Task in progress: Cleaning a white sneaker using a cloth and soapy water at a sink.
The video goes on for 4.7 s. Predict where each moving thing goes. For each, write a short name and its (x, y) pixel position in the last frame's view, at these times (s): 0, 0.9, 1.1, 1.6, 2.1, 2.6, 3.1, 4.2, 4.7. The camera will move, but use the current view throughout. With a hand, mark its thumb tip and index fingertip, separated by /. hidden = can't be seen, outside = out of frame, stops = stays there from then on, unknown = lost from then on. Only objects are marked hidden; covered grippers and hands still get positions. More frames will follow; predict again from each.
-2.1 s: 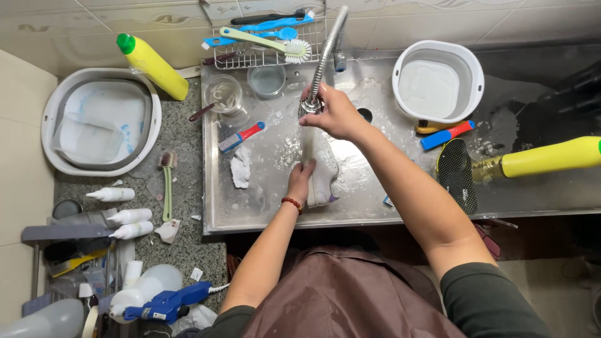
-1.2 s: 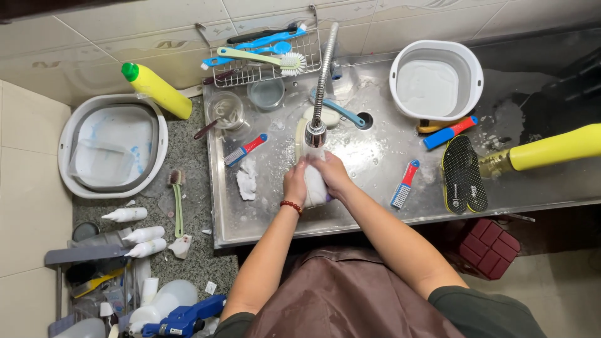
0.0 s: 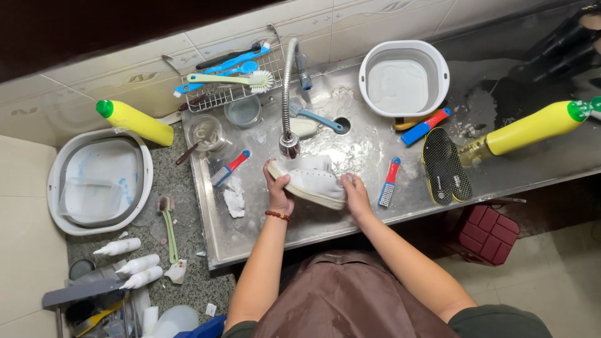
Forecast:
white sneaker: (308, 181) (303, 210) (294, 191) (289, 183) (298, 181) (316, 171) (325, 171) (315, 195) (317, 195)
left hand: (287, 180)/(274, 162) (276, 207)/(273, 202) (268, 182)/(265, 179) (268, 182)/(260, 182) (278, 184)/(273, 182) (285, 167)/(283, 165) (292, 160)/(291, 157) (295, 177)/(301, 172) (295, 175)/(302, 168)
right hand: (344, 177)/(344, 177) (333, 201)/(334, 188) (308, 173)/(309, 174) (306, 150)/(304, 159) (312, 154)/(304, 157) (337, 153)/(334, 150) (357, 159)/(350, 159) (319, 192)/(312, 187) (322, 189)/(310, 184)

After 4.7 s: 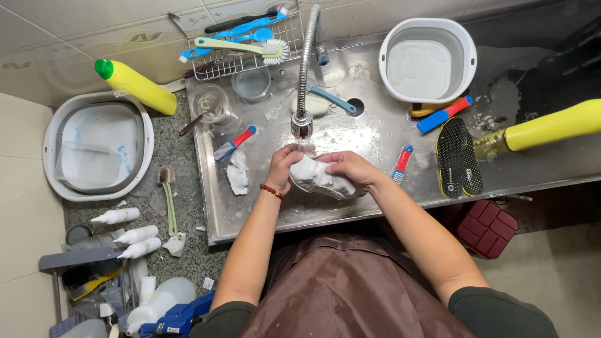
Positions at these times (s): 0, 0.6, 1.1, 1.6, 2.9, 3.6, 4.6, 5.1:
white sneaker: (321, 177) (321, 168) (318, 166) (312, 164) (285, 153) (279, 163) (293, 158) (300, 171)
left hand: (300, 154)/(308, 147) (299, 146)/(300, 139) (297, 144)/(299, 140) (293, 137)/(288, 138) (293, 166)/(270, 154) (252, 137)/(248, 138) (295, 173)/(292, 170) (296, 188)/(299, 169)
right hand: (327, 171)/(314, 164) (325, 170)/(314, 161) (325, 170)/(315, 158) (317, 168)/(314, 156) (301, 136)/(289, 137) (296, 160)/(301, 169) (305, 178)/(300, 178) (310, 155)/(310, 143)

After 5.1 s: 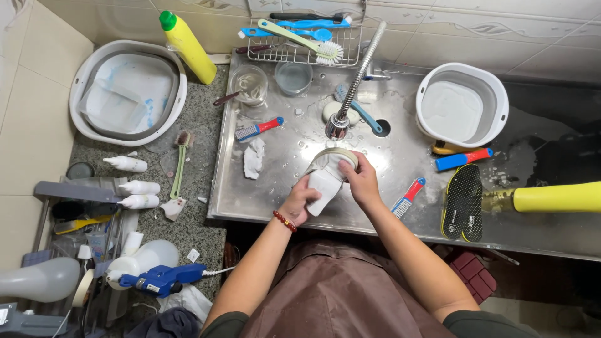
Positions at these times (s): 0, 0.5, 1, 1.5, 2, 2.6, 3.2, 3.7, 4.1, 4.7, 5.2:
white sneaker: (327, 177) (325, 181) (319, 185) (312, 185) (314, 189) (313, 188) (312, 187) (313, 184) (307, 189) (314, 176) (314, 189)
white sponge piece: (253, 159) (253, 159) (253, 159) (253, 159) (253, 159) (253, 159) (253, 159) (253, 159) (253, 159) (247, 155) (282, 158)
left hand: (319, 192)/(326, 174) (319, 188)/(323, 179) (324, 185)/(325, 178) (321, 178)/(320, 176) (318, 181)/(322, 178) (320, 183)/(322, 176) (320, 183)/(322, 173) (320, 182)/(320, 172) (315, 179)/(320, 173) (317, 177)/(312, 167) (324, 188)/(319, 174)
right hand: (341, 165)/(343, 153) (339, 165)/(338, 158) (337, 166)/(331, 166) (329, 178)/(334, 159) (326, 180)/(332, 164) (326, 180)/(332, 164) (326, 179)/(331, 163) (328, 178)/(331, 162) (311, 165)/(311, 157) (248, 175)/(249, 158) (281, 151)/(281, 152)

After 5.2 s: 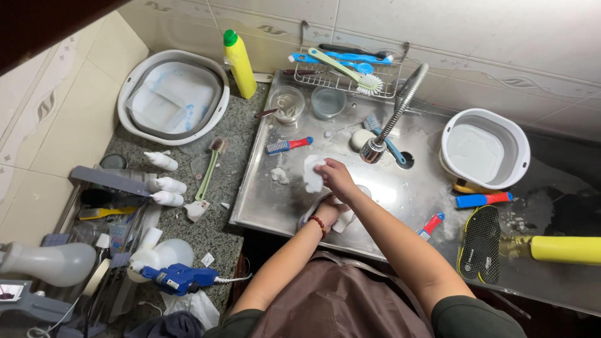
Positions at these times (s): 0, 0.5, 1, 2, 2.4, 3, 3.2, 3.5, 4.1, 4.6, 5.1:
white sponge piece: (313, 174) (378, 202) (362, 195) (374, 196) (322, 171) (299, 172) stops
left hand: (349, 208)/(344, 195) (350, 207)/(351, 197) (352, 209)/(353, 199) (344, 193)/(348, 194) (347, 190)/(346, 189) (345, 203)/(348, 195) (349, 204)/(349, 195) (348, 207)/(348, 196) (349, 207)/(348, 195) (345, 204)/(346, 192) (340, 202)/(343, 192)
right hand: (316, 166)/(315, 167) (379, 198)/(377, 195) (361, 200)/(367, 189) (371, 199)/(374, 190) (336, 170)/(340, 158) (359, 189)/(361, 188) (351, 193)/(355, 190) (349, 198)/(350, 192) (353, 202)/(351, 201) (348, 196)/(349, 195) (344, 189)/(345, 189)

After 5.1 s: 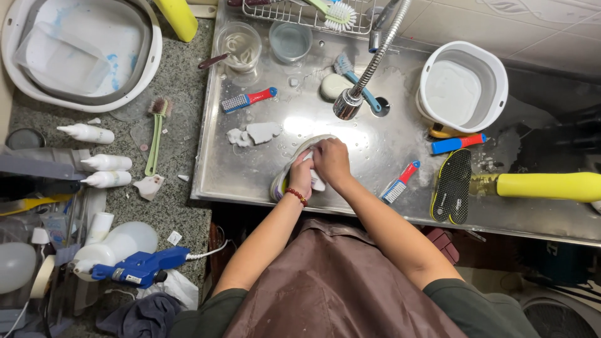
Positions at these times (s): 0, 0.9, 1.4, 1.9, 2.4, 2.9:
right hand: (316, 148)/(317, 148) (334, 157)/(335, 155) (331, 155)/(333, 150) (329, 159)/(330, 158) (334, 148)/(333, 146) (329, 156)/(326, 155)

